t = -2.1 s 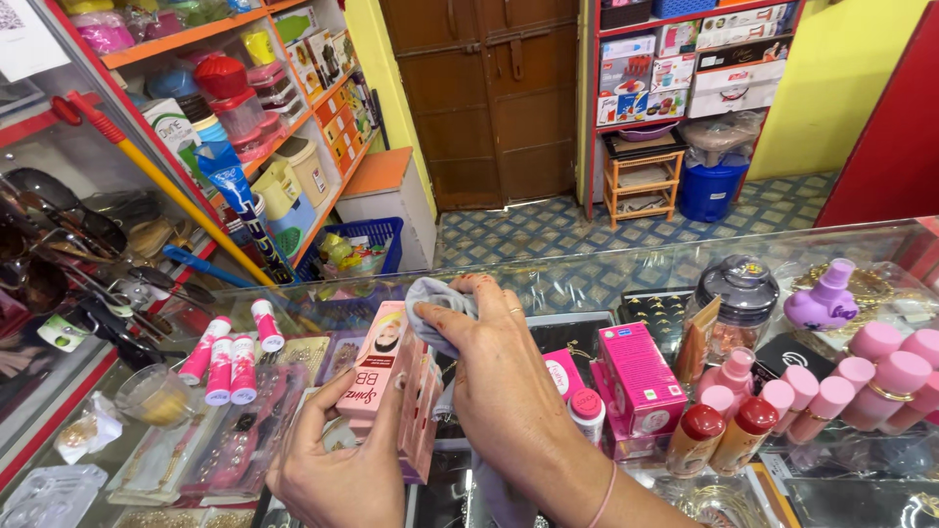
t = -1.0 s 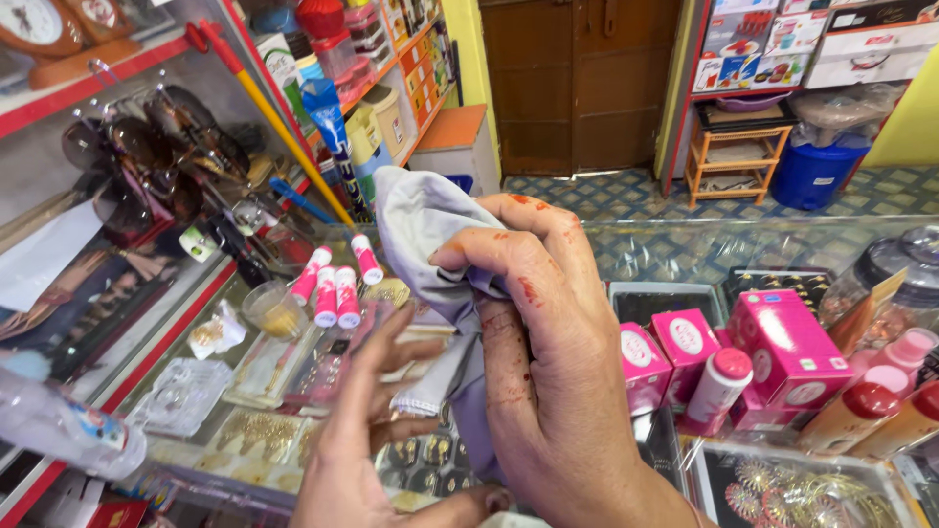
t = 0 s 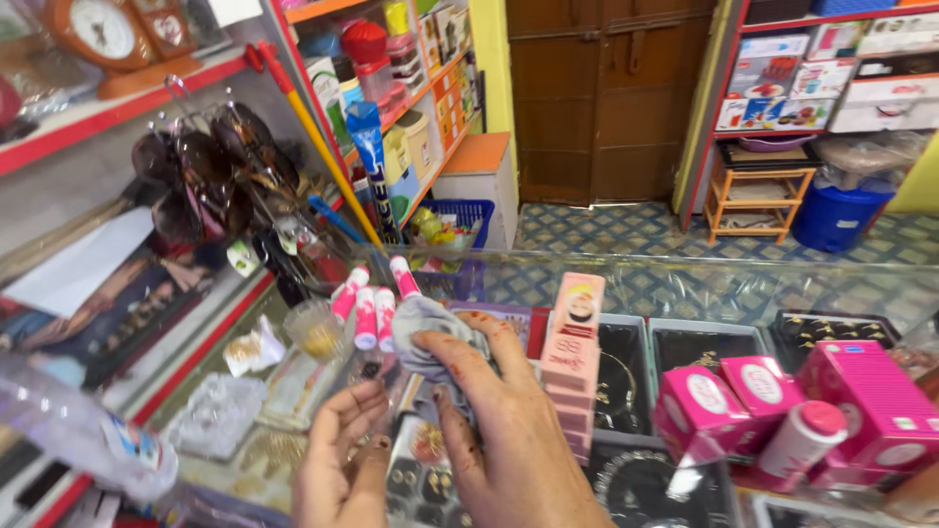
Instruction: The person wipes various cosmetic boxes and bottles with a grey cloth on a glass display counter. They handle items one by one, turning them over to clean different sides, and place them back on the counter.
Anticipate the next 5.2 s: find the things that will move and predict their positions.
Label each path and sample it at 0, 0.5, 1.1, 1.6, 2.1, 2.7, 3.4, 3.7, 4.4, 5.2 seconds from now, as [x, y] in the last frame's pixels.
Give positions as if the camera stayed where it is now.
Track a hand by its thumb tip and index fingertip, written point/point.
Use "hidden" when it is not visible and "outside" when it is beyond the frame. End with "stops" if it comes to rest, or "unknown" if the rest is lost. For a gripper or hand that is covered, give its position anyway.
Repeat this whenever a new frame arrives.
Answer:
grey cloth: [428, 340] [435, 306] [444, 322] [440, 334] [442, 338] [401, 345] [372, 322] [375, 334] [420, 353] [744, 385]
white and pink Pond's talc bottle: [386, 318] [386, 318] [392, 341] [396, 360] [386, 362] [382, 423] [344, 339] [333, 335] [347, 350] [637, 440]
left hand: [382, 441]/[369, 386] [433, 335]/[408, 294] [421, 349]/[395, 302] [433, 414]/[419, 355] [421, 372]/[412, 340] [374, 359]/[409, 368] [315, 334]/[370, 298] [295, 340]/[336, 308] [369, 326]/[377, 289] [639, 453]/[611, 390]
right hand: [446, 408]/[424, 339] [440, 348]/[433, 302] [447, 367]/[439, 318] [431, 382]/[436, 331] [428, 372]/[442, 321] [381, 348]/[400, 325] [345, 383]/[375, 320] [346, 383]/[380, 322] [404, 344]/[427, 330] [730, 373]/[734, 383]

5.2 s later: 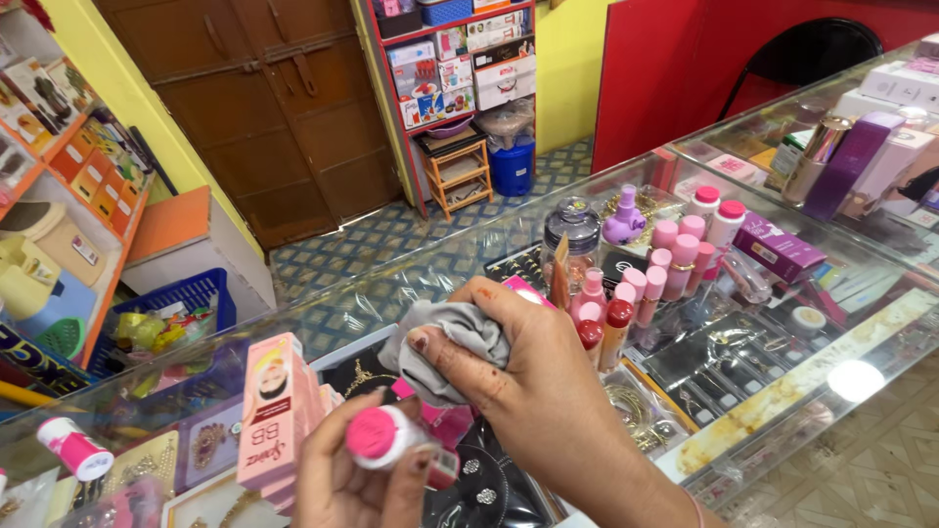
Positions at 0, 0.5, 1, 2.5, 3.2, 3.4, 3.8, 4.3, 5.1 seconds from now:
grey cloth: [443, 346] [484, 342] [483, 348] outside outside [91, 491] [217, 358] [298, 429] [517, 336]
white and pink Pond's talc bottle: [402, 444] [477, 419] [480, 422] [493, 420] stops
white and pink Pond's talc bottle: hidden hidden hidden outside outside outside [154, 467] [175, 423] [414, 346]
left hand: [419, 449]/[373, 405] [494, 434]/[452, 382] [497, 426]/[447, 378] outside outside/[65, 465] [79, 502]/[94, 425] [60, 424]/[125, 377] [66, 471]/[136, 370] [364, 353]/[349, 284]
right hand: [424, 344]/[439, 347] [468, 345]/[479, 332] [466, 349]/[481, 333] outside/[120, 475] outside/[51, 504] [63, 452]/[121, 458] [264, 318]/[267, 346] [287, 387]/[284, 418] [510, 317]/[510, 314]

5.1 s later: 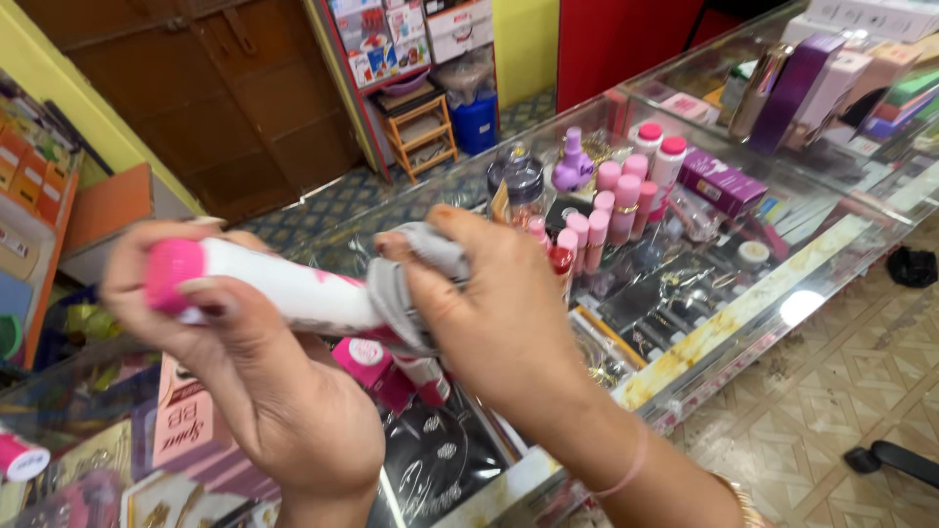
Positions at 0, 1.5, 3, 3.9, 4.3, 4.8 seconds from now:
grey cloth: [415, 282] [476, 285] outside outside outside outside
white and pink Pond's talc bottle: [271, 290] [463, 371] stops
white and pink Pond's talc bottle: hidden hidden outside outside [72, 500] outside
left hand: [207, 299]/[206, 236] [477, 374]/[436, 303] [90, 443]/[33, 405] outside [58, 411]/[111, 379] outside/[46, 289]
right hand: [403, 262]/[410, 261] [482, 274]/[466, 242] outside outside [37, 263]/[19, 284] [21, 429]/[44, 304]

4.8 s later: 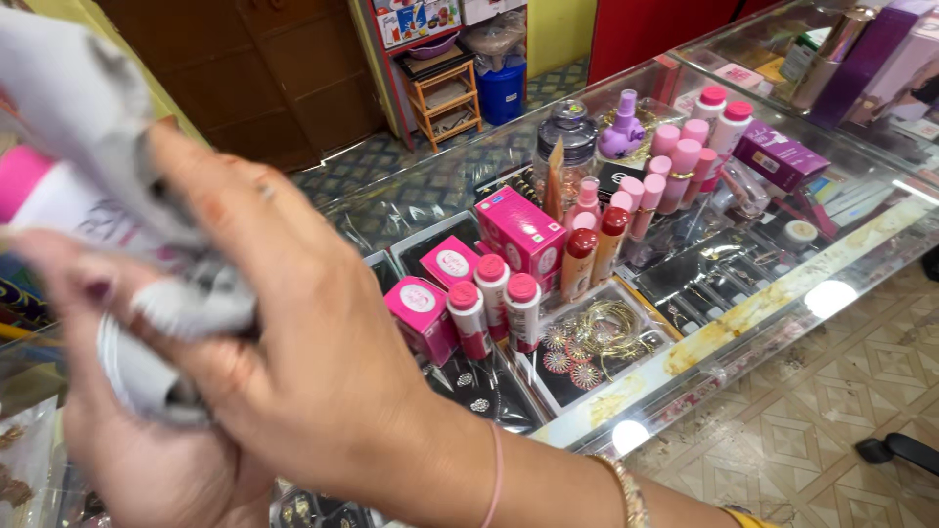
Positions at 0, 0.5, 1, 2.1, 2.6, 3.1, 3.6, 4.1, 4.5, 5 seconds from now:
grey cloth: [125, 205] [287, 240] [421, 182] [472, 205] [477, 214] [422, 196] [49, 358] outside [21, 363] [19, 351]
white and pink Pond's talc bottle: [88, 213] [192, 254] [382, 175] [476, 330] [493, 333] [488, 331] stops
left hand: [22, 269]/[149, 180] [7, 317]/[100, 174] [336, 204]/[303, 152] [469, 353]/[440, 308] [493, 347]/[467, 307] [408, 258]/[395, 240] [131, 412]/[114, 381] [13, 418]/outside [66, 398]/[52, 388] [70, 398]/[44, 391]
right hand: [157, 293]/[174, 176] [293, 268]/[315, 202] [453, 129]/[434, 161] [462, 182]/[493, 182] [471, 192]/[502, 188] [406, 205]/[438, 184] [137, 399]/[83, 321] [26, 406]/outside [87, 390]/[52, 330] [90, 380]/[55, 322]

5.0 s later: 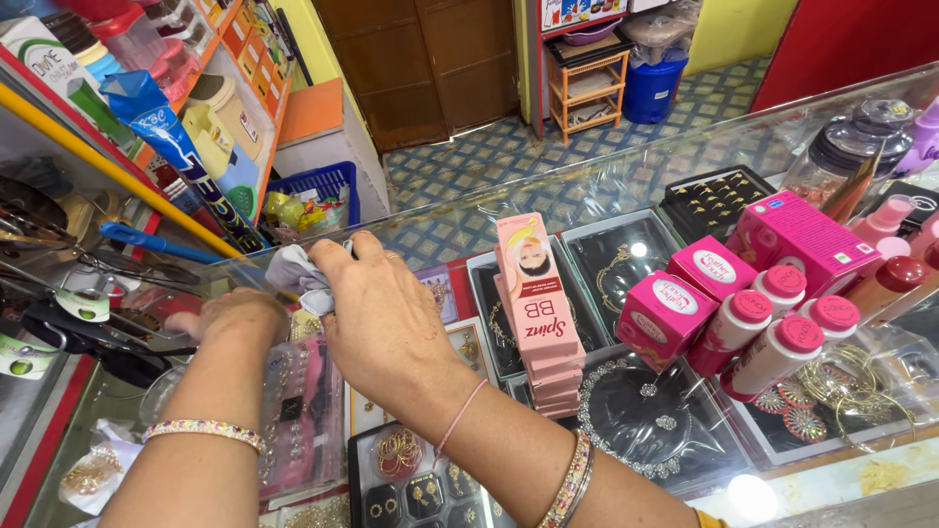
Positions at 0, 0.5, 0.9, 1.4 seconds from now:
grey cloth: [299, 276] [308, 278] [313, 193] [473, 95]
white and pink Pond's talc bottle: hidden [273, 291] [302, 291] [437, 300]
left hand: [271, 320]/[248, 309] [289, 309]/[238, 293] [297, 261]/[313, 228] [420, 239]/[451, 220]
right hand: [345, 313]/[325, 256] [350, 316]/[333, 258] [346, 248]/[355, 166] [459, 144]/[462, 108]

